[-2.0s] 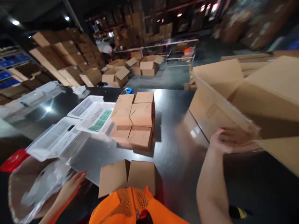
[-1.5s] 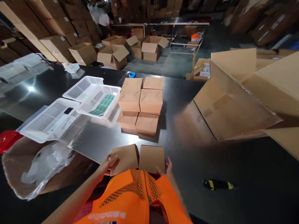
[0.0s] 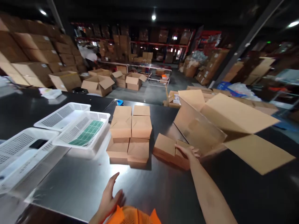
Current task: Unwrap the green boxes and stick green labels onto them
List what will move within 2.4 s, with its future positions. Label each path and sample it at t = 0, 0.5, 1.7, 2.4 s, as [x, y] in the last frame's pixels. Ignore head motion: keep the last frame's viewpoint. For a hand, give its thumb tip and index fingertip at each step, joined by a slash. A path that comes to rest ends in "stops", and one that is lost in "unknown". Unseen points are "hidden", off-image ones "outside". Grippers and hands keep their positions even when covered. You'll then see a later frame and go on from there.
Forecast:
small brown cardboard box: [185, 165] [184, 165] [143, 179] [146, 187]
left hand: [119, 188]/[119, 175] [114, 196]/[113, 185] unknown

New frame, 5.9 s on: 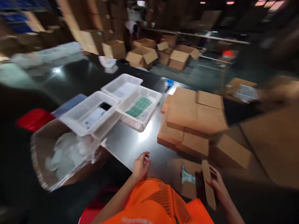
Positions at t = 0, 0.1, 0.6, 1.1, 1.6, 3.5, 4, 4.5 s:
small brown cardboard box: [192, 180] [196, 182] [196, 185] [178, 177] [176, 182] [190, 192] [183, 183] [156, 151]
wrapped pack of green boxes: [188, 177] [188, 177] [188, 177] [188, 177] [188, 177] [191, 206] [179, 195] hidden
left hand: [146, 158]/[147, 153] [157, 163]/[158, 157] [190, 179]/[192, 164] [173, 155]/[168, 156] [177, 169]/[173, 170] unknown
right hand: [207, 177]/[208, 164] [219, 180]/[213, 169] [233, 205]/[233, 204] [208, 197]/[211, 184] [187, 200]/[189, 194] [210, 204]/outside [196, 183]/[193, 196] [156, 168]/[165, 156]

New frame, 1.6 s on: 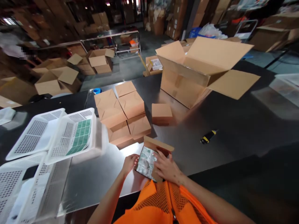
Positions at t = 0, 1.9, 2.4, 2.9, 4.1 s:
small brown cardboard box: [152, 160] [157, 160] [150, 160] [121, 157] [104, 149]
wrapped pack of green boxes: [147, 162] [158, 170] [149, 173] hidden [108, 166]
right hand: [154, 170]/[154, 163] [166, 155]/[172, 168] [153, 152]/[156, 162] [123, 173]/[126, 155] [112, 154]/[106, 145]

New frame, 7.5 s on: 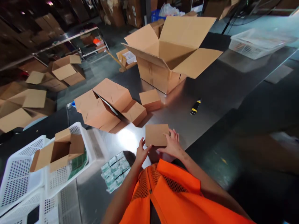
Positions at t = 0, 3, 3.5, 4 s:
small brown cardboard box: [157, 136] hidden [149, 136] [149, 132]

